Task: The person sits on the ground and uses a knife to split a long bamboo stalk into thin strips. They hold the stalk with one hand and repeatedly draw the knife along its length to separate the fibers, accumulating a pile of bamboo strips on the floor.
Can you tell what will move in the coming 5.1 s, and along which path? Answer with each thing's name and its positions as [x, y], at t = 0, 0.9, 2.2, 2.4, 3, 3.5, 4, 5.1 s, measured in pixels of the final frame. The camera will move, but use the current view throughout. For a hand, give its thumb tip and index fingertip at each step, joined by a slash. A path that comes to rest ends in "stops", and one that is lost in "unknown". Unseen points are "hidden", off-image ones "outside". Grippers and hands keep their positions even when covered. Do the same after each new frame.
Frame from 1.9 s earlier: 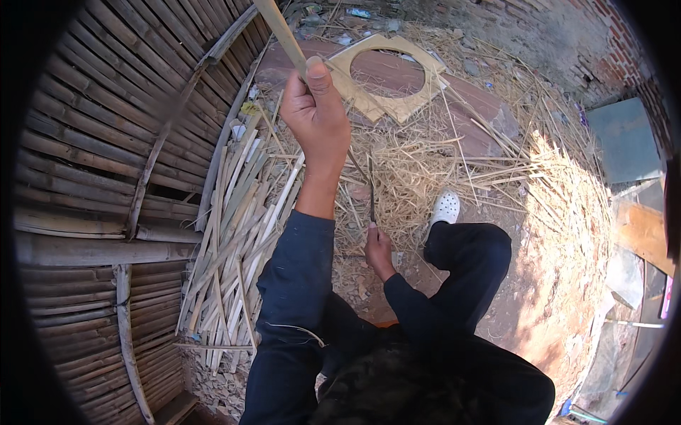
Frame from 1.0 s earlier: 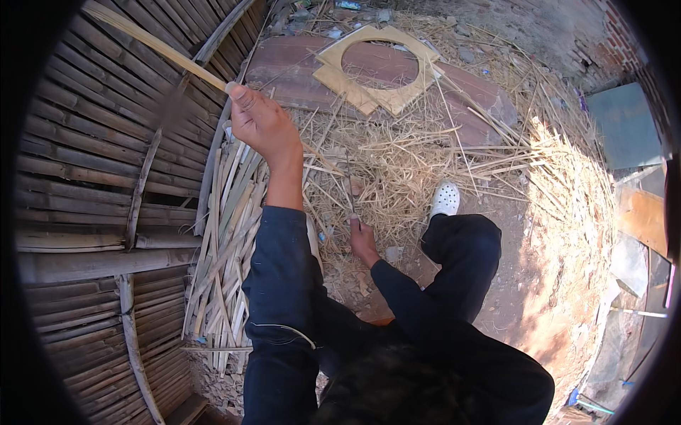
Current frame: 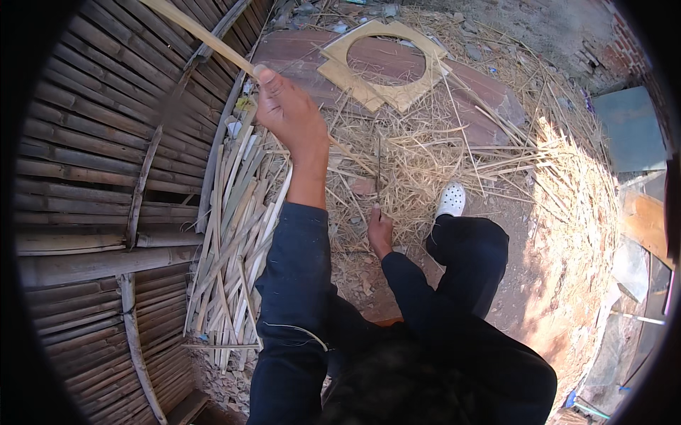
long bamboo strip: [245, 66] [282, 67] [289, 67] [283, 66] [272, 57] [284, 85] [246, 105] [276, 56]
black knife: [378, 183] [353, 183] [354, 193] [351, 192] [358, 202] [358, 210] [363, 179] [348, 180]
left hand: [272, 67]/[295, 95] [311, 76]/[329, 111] [315, 78]/[329, 110] [307, 77]/[322, 108] [295, 61]/[311, 98] [306, 85]/[316, 114] [270, 94]/[299, 131] [285, 73]/[310, 100]
right hand: [372, 203]/[370, 223] [352, 211]/[356, 217] [352, 214]/[356, 220] [349, 222]/[351, 226] [364, 219]/[353, 238] [363, 230]/[366, 239] [369, 199]/[364, 222] [350, 198]/[353, 211]

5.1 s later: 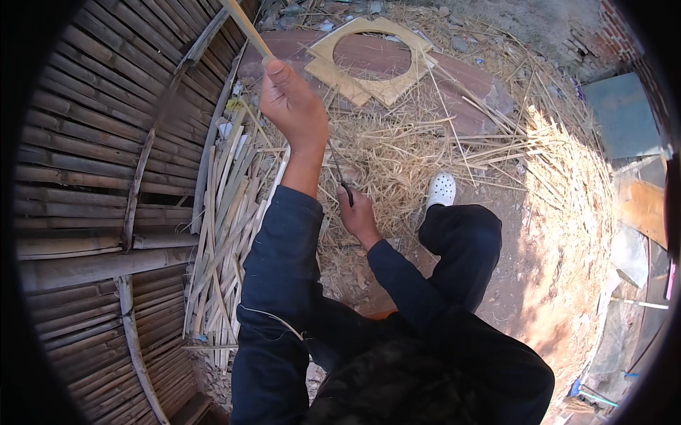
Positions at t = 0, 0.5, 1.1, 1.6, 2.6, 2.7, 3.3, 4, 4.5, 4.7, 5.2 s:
long bamboo strip: [263, 50] [278, 45] [276, 70] [287, 48] [216, 64] [220, 68] [211, 69] [221, 65] [230, 65] [221, 68] [217, 69]
black knife: [339, 172] [363, 189] [333, 170] [347, 177] [340, 174] [318, 175] [325, 170] [340, 180] [320, 174] [355, 195] [339, 200]
left hand: [271, 64]/[297, 90] [284, 57]/[304, 88] [252, 69]/[292, 91] [264, 49]/[304, 73] [194, 65]/[236, 75] [197, 64]/[239, 74] [187, 70]/[228, 82] [202, 79]/[243, 87] [206, 68]/[250, 81] [196, 67]/[242, 78] [195, 72]/[240, 83]
right hand: [342, 190]/[346, 203] [362, 214]/[356, 231] [337, 203]/[336, 217] [350, 203]/[344, 222] [340, 188]/[338, 210] [325, 187]/[328, 208] [327, 181]/[326, 201] [337, 196]/[335, 212] [326, 203]/[331, 214] [354, 207]/[355, 222] [342, 211]/[342, 221]

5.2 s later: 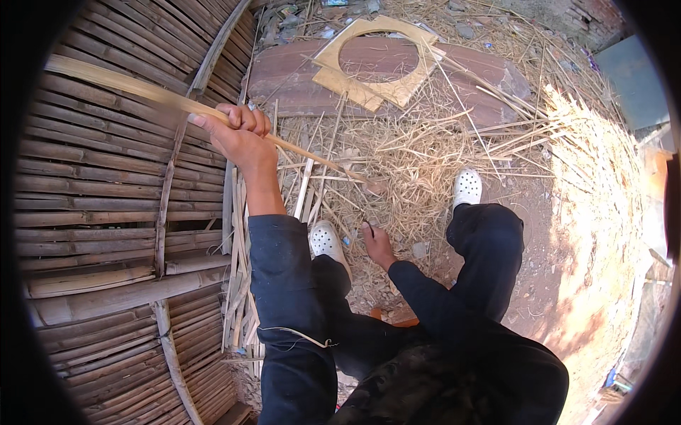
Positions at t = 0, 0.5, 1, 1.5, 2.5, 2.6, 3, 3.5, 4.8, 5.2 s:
long bamboo strip: [209, 113] [211, 114] [219, 124] [213, 126] [226, 121] [226, 121] [213, 118] [216, 100] [165, 240] [176, 233]
black knife: [363, 210] [380, 215] [351, 197] [385, 207] [360, 197] [364, 196] [371, 194] [381, 202] [412, 196] [453, 197]
left hand: [187, 121]/[234, 121] [183, 121]/[233, 121] [193, 117]/[235, 139] [185, 122]/[227, 140] [197, 127]/[242, 139] [197, 127]/[242, 138] [189, 123]/[232, 131] [226, 92]/[251, 110] [74, 300]/[98, 281] [93, 308]/[122, 299]
right hand: [366, 222]/[368, 231] [382, 225]/[384, 241] [357, 214]/[356, 225] [377, 208]/[379, 229] [368, 214]/[372, 228] [371, 214]/[376, 228] [376, 217]/[377, 239] [376, 213]/[374, 234] [414, 206]/[401, 222] [479, 221]/[472, 252]

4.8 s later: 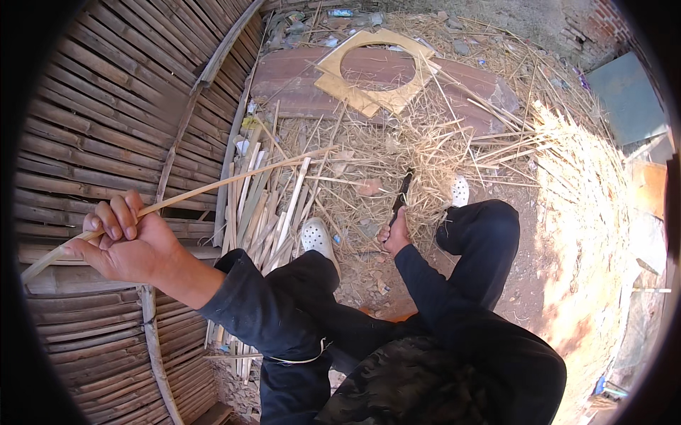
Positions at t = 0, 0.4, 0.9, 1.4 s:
long bamboo strip: [176, 199] [184, 199] [236, 149] [268, 105]
black knife: [401, 198] [441, 188] [546, 261] [492, 288]
left hand: [68, 248]/[100, 230] [84, 269]/[117, 261] [82, 246]/[115, 247] [228, 43]/[231, 67]
right hand: [403, 207]/[390, 222] [465, 211]/[460, 239] [542, 267]/[534, 281] [479, 311]/[486, 314]

